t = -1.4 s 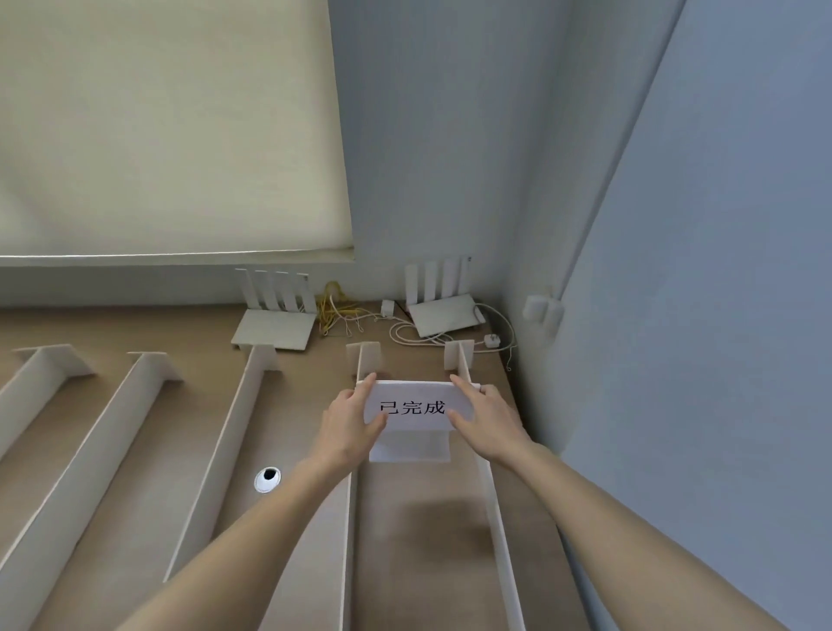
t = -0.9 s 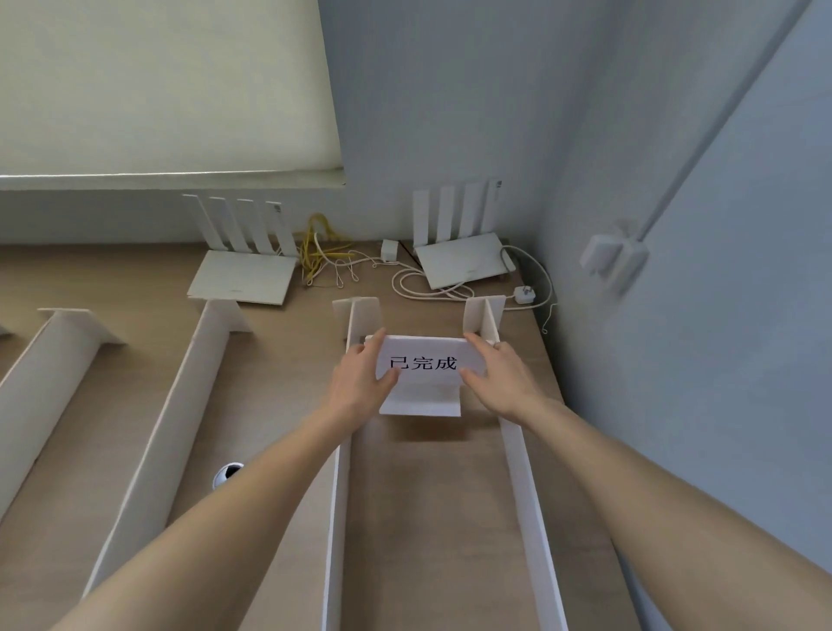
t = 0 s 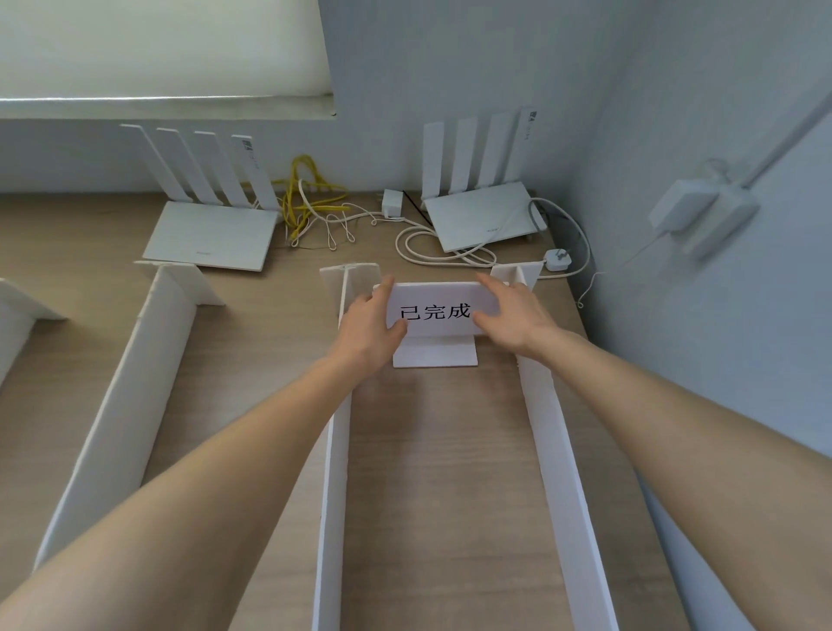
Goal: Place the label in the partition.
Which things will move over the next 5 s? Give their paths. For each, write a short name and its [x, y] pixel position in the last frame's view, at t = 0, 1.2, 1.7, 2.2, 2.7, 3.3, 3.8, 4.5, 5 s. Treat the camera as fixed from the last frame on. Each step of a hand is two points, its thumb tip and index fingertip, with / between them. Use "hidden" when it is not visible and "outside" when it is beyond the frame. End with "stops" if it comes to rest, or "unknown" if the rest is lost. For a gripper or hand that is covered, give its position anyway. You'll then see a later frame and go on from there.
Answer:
left hand: [403, 316]/[388, 272] [86, 322]/[18, 128] unknown
right hand: [476, 309]/[481, 269] [456, 278]/[433, 123] unknown

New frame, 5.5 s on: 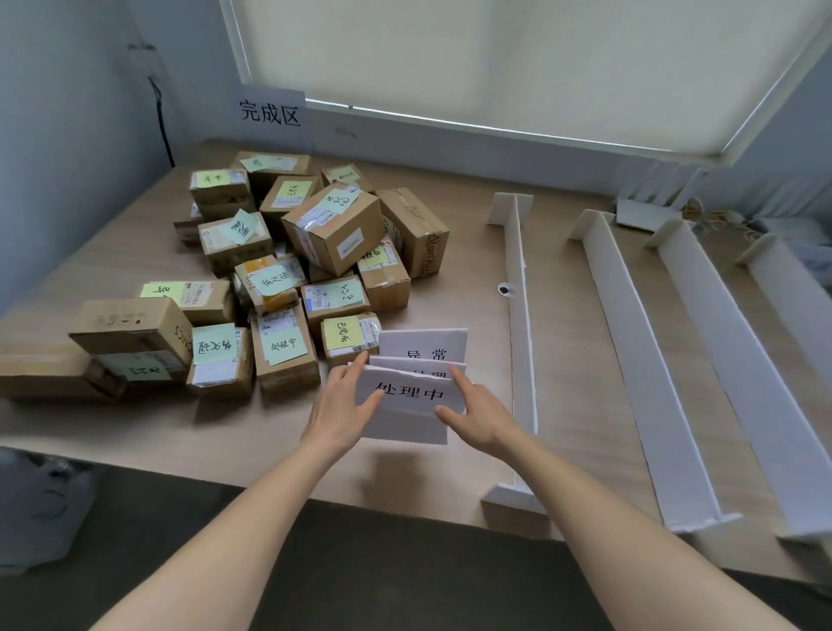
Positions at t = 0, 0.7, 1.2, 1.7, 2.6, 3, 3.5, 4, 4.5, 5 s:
white sign labeled 处理中: [410, 398] [788, 394] hidden hidden outside outside [820, 268] [761, 247] [737, 248] [733, 250]
left hand: [381, 386]/[361, 348] [743, 347]/[694, 213] unknown
right hand: [438, 406]/[452, 363] outside unknown

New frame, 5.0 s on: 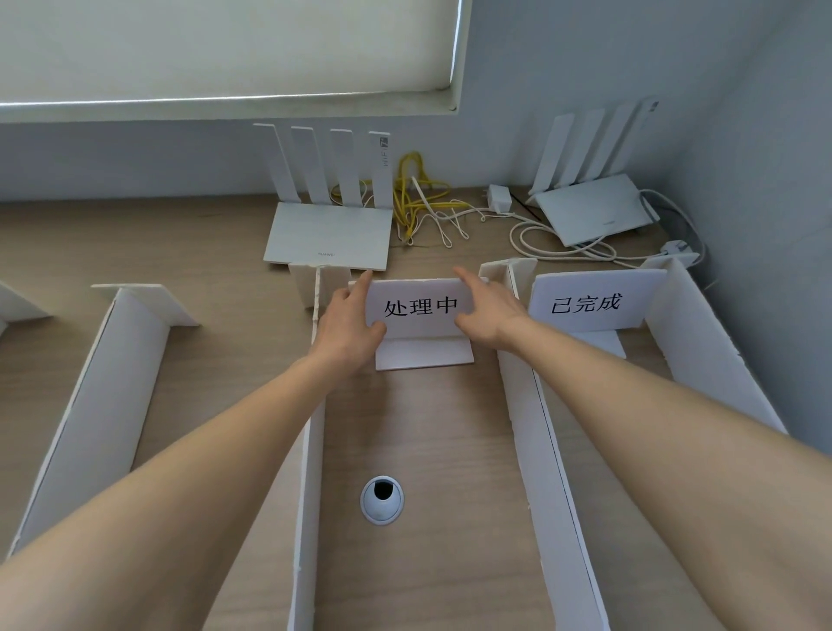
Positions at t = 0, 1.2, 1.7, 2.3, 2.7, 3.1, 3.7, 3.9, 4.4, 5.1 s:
white sign labeled 处理中: [421, 315] [400, 327] stops

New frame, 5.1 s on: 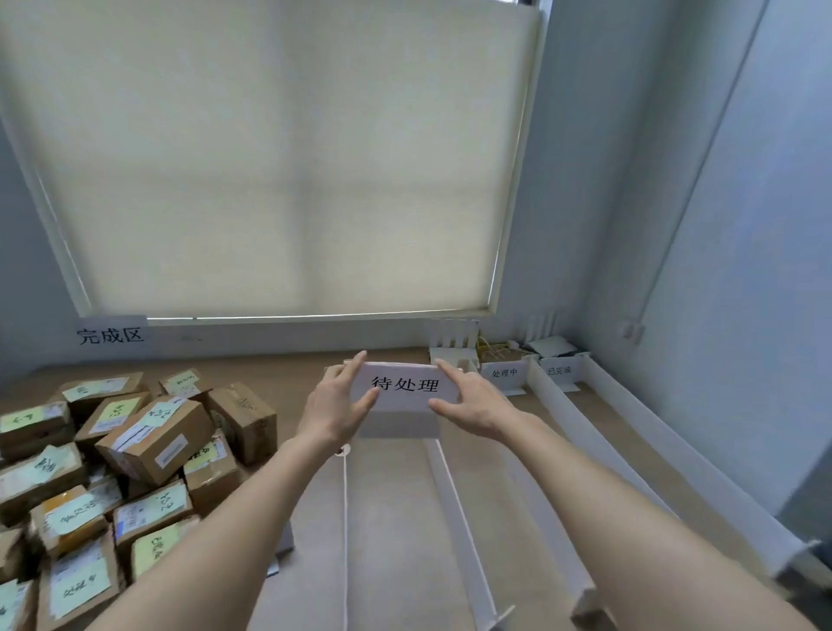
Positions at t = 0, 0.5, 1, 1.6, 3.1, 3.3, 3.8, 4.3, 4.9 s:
white sign labeled 待处理: [404, 392] [548, 367] [542, 336] [491, 356] [444, 376] [445, 377] [446, 375] [440, 379] [440, 379]
left hand: [377, 387]/[361, 350] [526, 360]/[508, 320] [522, 330]/[507, 303] [478, 351]/[465, 333] [433, 376]/[425, 362] [434, 378]/[427, 363] [434, 379]/[427, 363] [442, 354]/[432, 337] [337, 309]/[312, 279]
right hand: [430, 401]/[439, 358] [589, 381]/[588, 334] [569, 344]/[567, 311] [510, 357]/[507, 334] [455, 372]/[453, 361] [456, 375]/[454, 363] [459, 375]/[457, 360] [472, 352]/[467, 337] [383, 315]/[372, 287]

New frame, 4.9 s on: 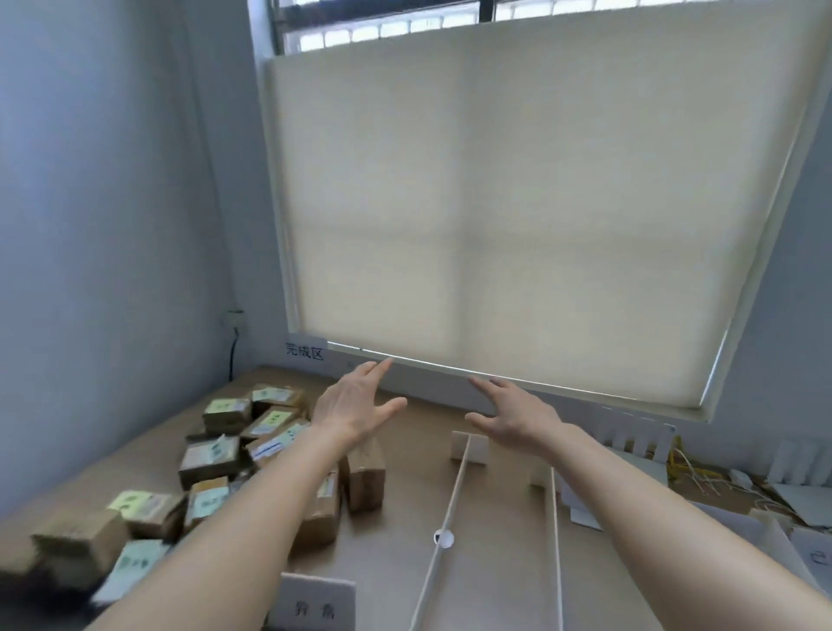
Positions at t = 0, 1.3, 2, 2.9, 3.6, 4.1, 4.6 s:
white sign labeled 异常: [313, 606] [313, 606] [313, 606] [319, 588] [386, 458] [494, 449] [507, 472]
left hand: [405, 394]/[390, 350] [206, 523]/[210, 485] [266, 599]/[270, 562] [282, 577]/[285, 541] [336, 444]/[347, 396] [462, 437]/[460, 393] [484, 459]/[479, 429]
right hand: [466, 413]/[465, 370] [283, 522]/[303, 487] [320, 598]/[340, 567] [332, 578]/[353, 543] [400, 462]/[431, 412] [517, 453]/[537, 413] [526, 475]/[539, 447]

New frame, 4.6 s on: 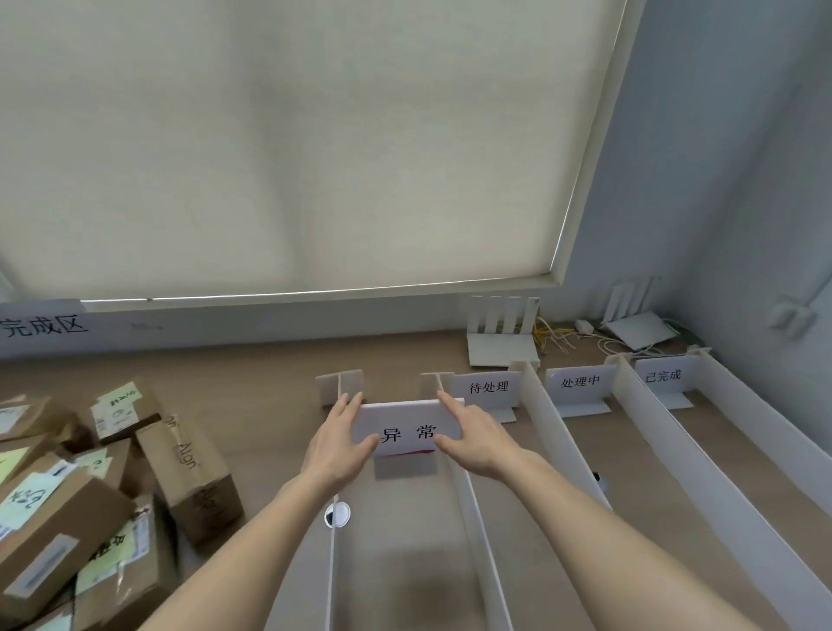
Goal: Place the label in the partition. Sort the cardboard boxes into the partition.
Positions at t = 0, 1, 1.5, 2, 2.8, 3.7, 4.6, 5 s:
white sign labeled 异常: [407, 433] [394, 409] [395, 410] [395, 413] [395, 406] stops
left hand: [374, 432]/[357, 389] [374, 403]/[362, 377] [375, 408]/[362, 380] [376, 409]/[363, 380] [366, 367]/[349, 339] outside unknown
right hand: [435, 435]/[441, 388] [409, 405]/[416, 378] [409, 404]/[414, 377] [409, 408]/[415, 379] [424, 366]/[426, 333] outside/[55, 427] unknown

